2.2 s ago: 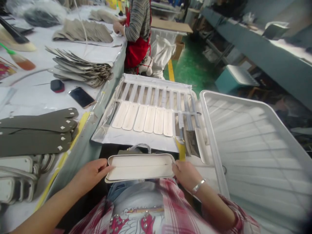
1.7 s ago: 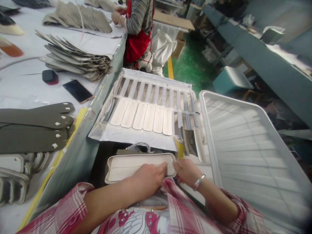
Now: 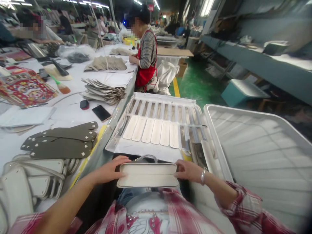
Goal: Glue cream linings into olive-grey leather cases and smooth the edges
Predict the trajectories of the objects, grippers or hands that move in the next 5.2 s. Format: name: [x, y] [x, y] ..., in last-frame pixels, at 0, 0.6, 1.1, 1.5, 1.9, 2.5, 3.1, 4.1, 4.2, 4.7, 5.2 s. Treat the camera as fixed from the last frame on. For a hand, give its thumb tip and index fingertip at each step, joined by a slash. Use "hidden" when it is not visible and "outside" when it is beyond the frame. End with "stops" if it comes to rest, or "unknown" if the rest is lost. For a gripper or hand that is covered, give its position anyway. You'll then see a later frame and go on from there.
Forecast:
olive-grey leather case with cream lining: [148, 174] [152, 177] [157, 181] [152, 177] [150, 176] [147, 176] [148, 173] stops
left hand: [127, 172]/[132, 160] [160, 166]/[165, 166] [159, 172]/[165, 168] [148, 168]/[157, 165] [142, 168]/[152, 164] unknown
right hand: [173, 174]/[175, 169] [171, 165]/[172, 168] [171, 166]/[174, 170] [167, 167]/[162, 165] [151, 164]/[145, 165] [129, 163]/[132, 166] [158, 164]/[154, 162] [176, 190]/[171, 189] [176, 190]/[171, 187] [174, 185]/[172, 188] [173, 183]/[178, 182]

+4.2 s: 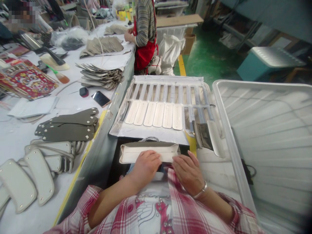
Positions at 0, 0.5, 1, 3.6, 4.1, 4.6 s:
olive-grey leather case with cream lining: [150, 152] [149, 152] [149, 152] [144, 148] [140, 146] [147, 150]
left hand: [160, 164]/[161, 164] [160, 161]/[161, 162] [162, 158]/[160, 159] [126, 154]/[127, 155] [117, 156]/[117, 152] [121, 155]/[121, 145]
right hand: [175, 165]/[171, 163] [173, 161]/[172, 164] [173, 160]/[178, 159] [130, 152]/[130, 167] unknown

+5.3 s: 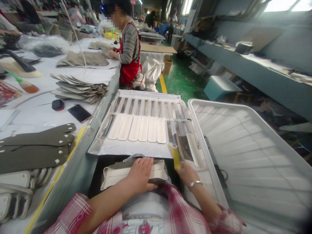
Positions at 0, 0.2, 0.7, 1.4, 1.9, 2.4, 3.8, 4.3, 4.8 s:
yellow plastic forked smoothing tool: [176, 159] [173, 153] [174, 152] [182, 161] [172, 164] [168, 161] [171, 172] [174, 174] [185, 181]
left hand: [157, 187]/[153, 160] [158, 186]/[153, 160] [156, 181]/[156, 159] [154, 182]/[164, 162] [163, 152]/[164, 165] [157, 149]/[164, 163] [160, 161]/[164, 166] [160, 172]/[164, 163] [164, 165]/[163, 165]
right hand: [177, 169]/[180, 165] [173, 162]/[176, 153] [174, 161]/[174, 156] [192, 159]/[189, 163] [163, 150]/[167, 158] [158, 149]/[163, 155] [160, 157]/[164, 164] [163, 161]/[169, 169] [183, 173]/[179, 180]

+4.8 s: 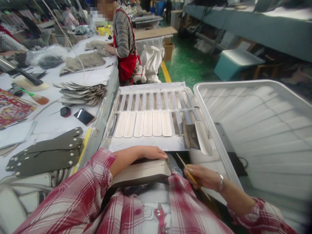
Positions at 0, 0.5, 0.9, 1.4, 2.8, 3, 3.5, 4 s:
yellow plastic forked smoothing tool: [191, 175] [187, 186] [189, 170] [171, 170] [172, 160] [194, 183] [182, 178] [175, 176]
left hand: [166, 160]/[167, 160] [166, 177]/[164, 154] [166, 176]/[165, 154] [170, 175]/[165, 153] [166, 173]/[164, 154] [167, 174]/[164, 154] [162, 171]/[165, 152] [160, 173]/[168, 155]
right hand: [187, 168]/[185, 175] [178, 179]/[176, 179] [182, 170]/[179, 169] [164, 163]/[159, 164] [169, 162]/[167, 167] [184, 173]/[187, 188] [176, 178]/[176, 181] [168, 174]/[171, 180]

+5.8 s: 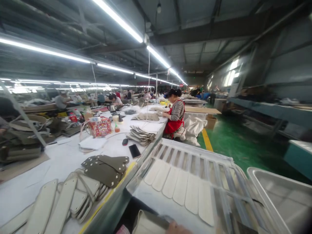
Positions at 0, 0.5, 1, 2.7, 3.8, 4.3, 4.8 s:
yellow plastic forked smoothing tool: hidden hidden [182, 226] [146, 208] outside outside outside

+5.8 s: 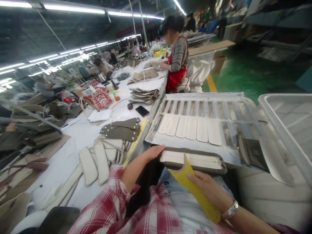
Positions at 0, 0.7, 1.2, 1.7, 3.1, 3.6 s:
olive-grey leather case with cream lining: [193, 161] [190, 159] [192, 154] [197, 156] [181, 155] [183, 158]
yellow plastic forked smoothing tool: [194, 187] [154, 175] [160, 168] [166, 170] [157, 133] [160, 133]
left hand: [165, 146]/[168, 147] [152, 144]/[165, 145] [158, 142]/[167, 143] [168, 147]/[169, 146] [160, 156]/[160, 148] [158, 157]/[160, 148]
right hand: [186, 173]/[184, 178] [158, 167]/[156, 173] [162, 160]/[162, 168] [166, 164]/[167, 172] [151, 134]/[150, 133] [152, 134]/[151, 132]

